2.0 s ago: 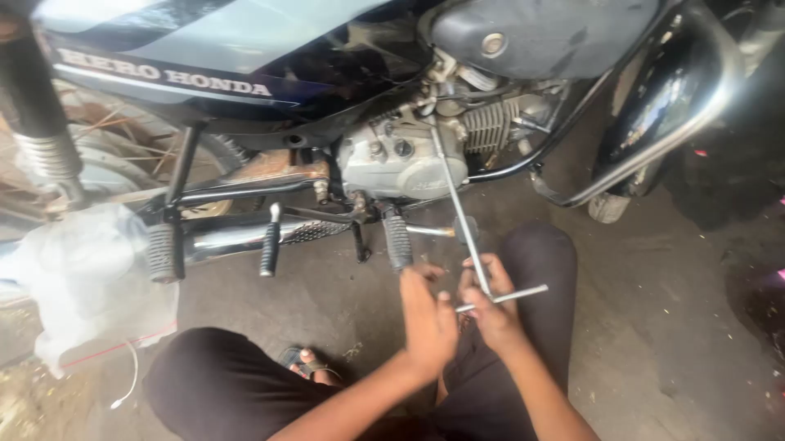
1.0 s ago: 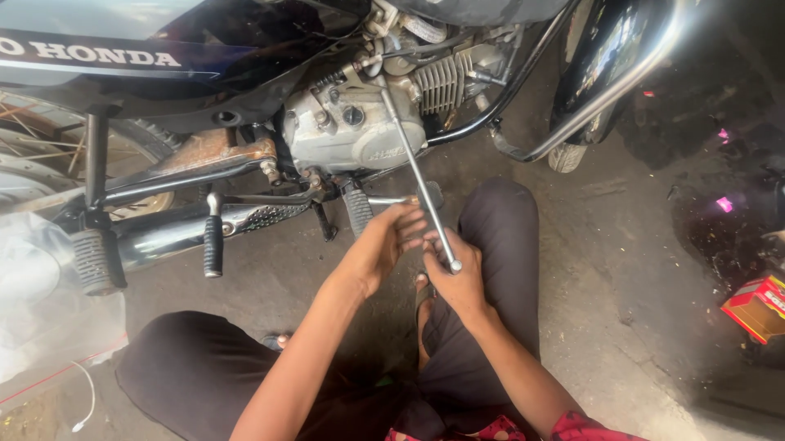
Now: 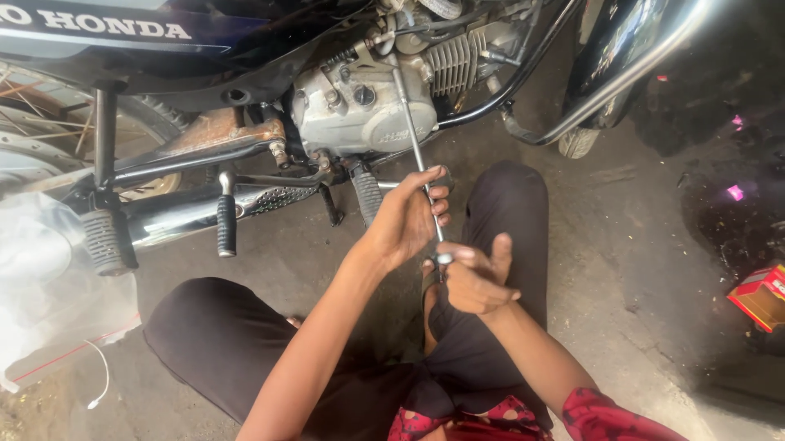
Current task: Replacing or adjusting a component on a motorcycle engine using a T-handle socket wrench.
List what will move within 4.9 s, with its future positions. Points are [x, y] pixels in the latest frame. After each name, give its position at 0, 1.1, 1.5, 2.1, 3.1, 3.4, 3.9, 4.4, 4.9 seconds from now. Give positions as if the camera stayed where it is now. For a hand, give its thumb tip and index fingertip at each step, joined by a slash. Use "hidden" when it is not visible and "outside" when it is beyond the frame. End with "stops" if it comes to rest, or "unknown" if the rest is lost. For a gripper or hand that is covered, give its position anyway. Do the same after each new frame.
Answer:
left hand: [433, 169]/[440, 175] [422, 158]/[432, 177] [420, 159]/[428, 179] [380, 143]/[423, 178] [372, 145]/[431, 177] [367, 144]/[431, 179] [368, 141]/[433, 179] [364, 139]/[428, 174] [371, 137]/[424, 171]
right hand: [508, 231]/[469, 261] [536, 294]/[477, 282] [485, 284]/[446, 277] [508, 313]/[459, 294] [445, 308]/[429, 192] [464, 276]/[434, 271] [445, 299]/[439, 307] [489, 286]/[462, 298] [523, 281]/[485, 291]

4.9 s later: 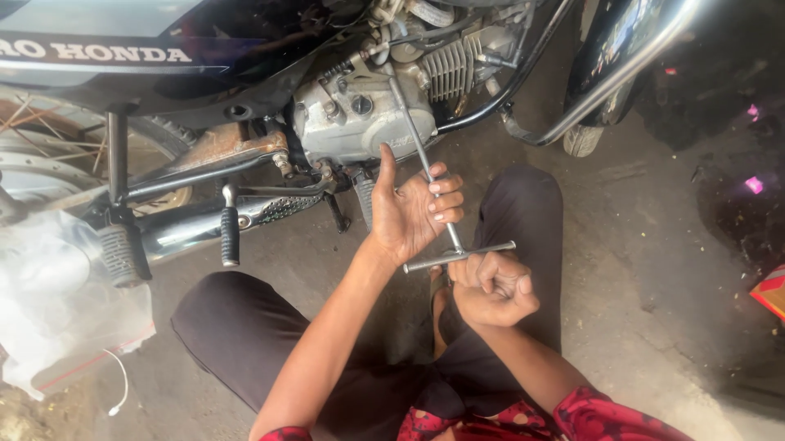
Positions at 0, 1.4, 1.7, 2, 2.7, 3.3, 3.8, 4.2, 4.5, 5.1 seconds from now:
steel T-handle socket wrench: [426, 165] [429, 164] [431, 169] [430, 164] [445, 162] [436, 165] stops
left hand: [377, 144]/[429, 174] [433, 157]/[451, 166] [426, 153]/[453, 161] [420, 149]/[451, 162] [443, 167]/[476, 174] [434, 168]/[464, 178] [429, 164]/[464, 177] [435, 167]/[468, 176] [448, 175]/[471, 180] [460, 182]/[476, 194]
right hand: [531, 278]/[494, 290] [430, 245]/[448, 277] [432, 245]/[440, 283] [435, 265]/[442, 276] [516, 234]/[504, 257] [525, 283]/[510, 246] [502, 276]/[481, 260] [465, 265]/[465, 247] [466, 259]/[464, 249] [454, 264]/[450, 258]

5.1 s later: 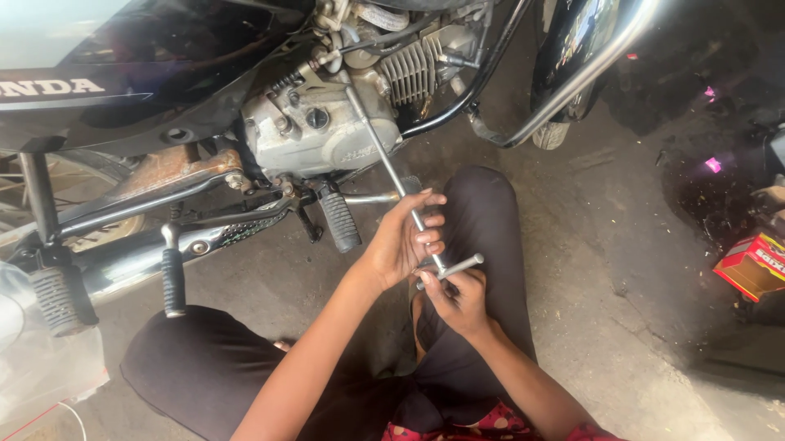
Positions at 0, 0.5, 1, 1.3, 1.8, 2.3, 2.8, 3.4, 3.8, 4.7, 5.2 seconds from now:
left hand: [424, 192]/[442, 202] [421, 187]/[420, 195] [412, 187]/[428, 209] [407, 187]/[428, 213] [400, 190]/[424, 214] [406, 188]/[427, 214] [404, 188]/[426, 215] [387, 192]/[416, 213] [400, 199]/[417, 213] [410, 198]/[422, 213] [408, 185]/[411, 223]
right hand: [426, 276]/[422, 270] [425, 276]/[458, 245] [437, 274]/[440, 253] [431, 274]/[440, 250] [443, 269]/[435, 252] [451, 279]/[436, 254] [453, 283]/[462, 227] [411, 291]/[427, 237] [398, 289]/[436, 234] [434, 279]/[482, 246] [436, 288]/[455, 259]

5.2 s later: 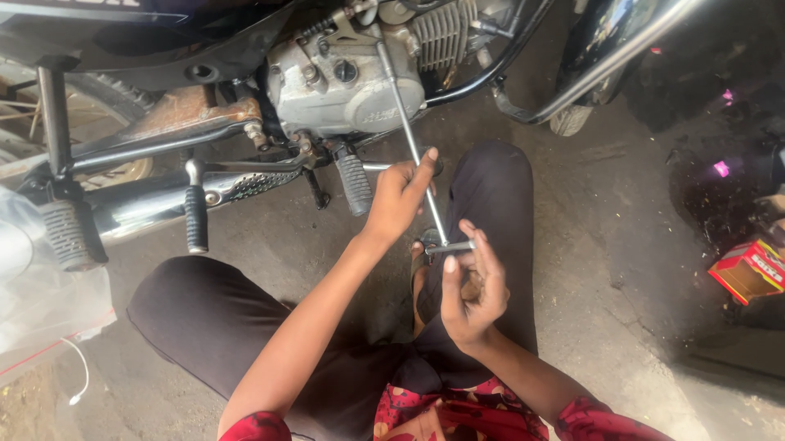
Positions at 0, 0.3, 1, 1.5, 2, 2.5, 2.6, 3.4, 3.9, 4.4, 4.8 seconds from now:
steel T-handle socket wrench: [412, 143] [410, 141] [415, 146] [410, 147] [412, 139] [420, 142] [417, 140] [418, 140] [424, 145] stops
left hand: [433, 156]/[429, 197] [437, 153]/[430, 198] [438, 153]/[435, 188] [440, 153]/[436, 180] [464, 196]/[467, 202] [454, 163]/[456, 177] [452, 162]/[452, 173] [442, 152]/[447, 162] [439, 151]/[452, 159] [435, 144]/[452, 151] [435, 144]/[451, 150]
right hand: [454, 261]/[478, 233] [430, 279]/[438, 257] [424, 283]/[415, 276] [451, 265]/[453, 258] [458, 247]/[470, 225] [467, 270]/[464, 258] [482, 266]/[484, 266] [472, 265]/[482, 260] [439, 289]/[454, 297] [424, 305]/[440, 294] [403, 317]/[425, 319]

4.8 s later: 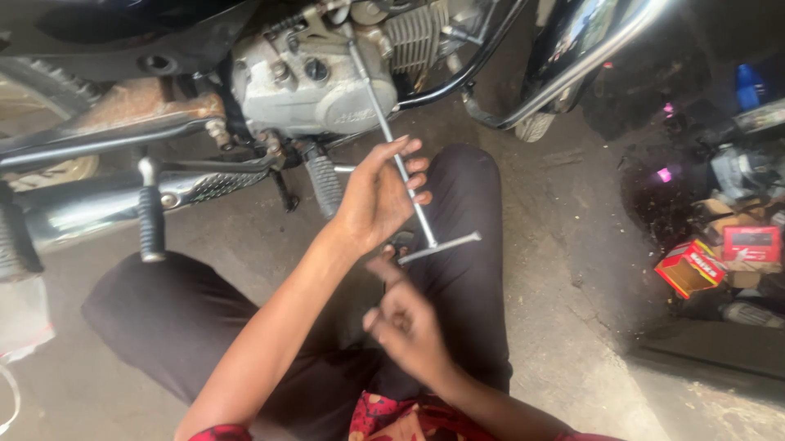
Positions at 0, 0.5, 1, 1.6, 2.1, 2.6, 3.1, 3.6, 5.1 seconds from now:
left hand: [399, 140]/[415, 147] [387, 138]/[407, 146] [397, 146]/[405, 152] [407, 157]/[416, 159] [446, 192]/[425, 187] [436, 179]/[424, 182] [430, 179]/[425, 186] [438, 186]/[427, 187] [420, 170]/[409, 176]
right hand: [371, 318]/[393, 319] [421, 280]/[435, 275] [417, 265]/[432, 281] [366, 313]/[375, 318] [409, 279]/[407, 272] [455, 246]/[436, 259] [434, 245]/[424, 253] [456, 239]/[442, 255] [431, 273]/[445, 229]

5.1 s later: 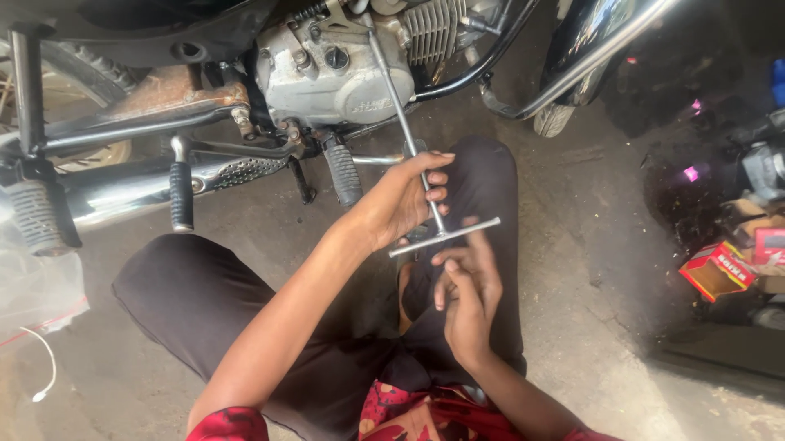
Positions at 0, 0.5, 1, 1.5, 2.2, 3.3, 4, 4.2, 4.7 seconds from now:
left hand: [446, 157]/[435, 165] [445, 150]/[444, 155] [438, 144]/[434, 153] [436, 145]/[434, 146] [431, 139]/[421, 148] [428, 135]/[422, 145] stops
right hand: [454, 261]/[468, 218] [430, 269]/[472, 218] [409, 292]/[403, 255] [448, 266]/[470, 223] [410, 293]/[402, 255] [432, 261]/[453, 216] [454, 243]/[425, 242] [438, 253]/[435, 238] [450, 260]/[438, 255]

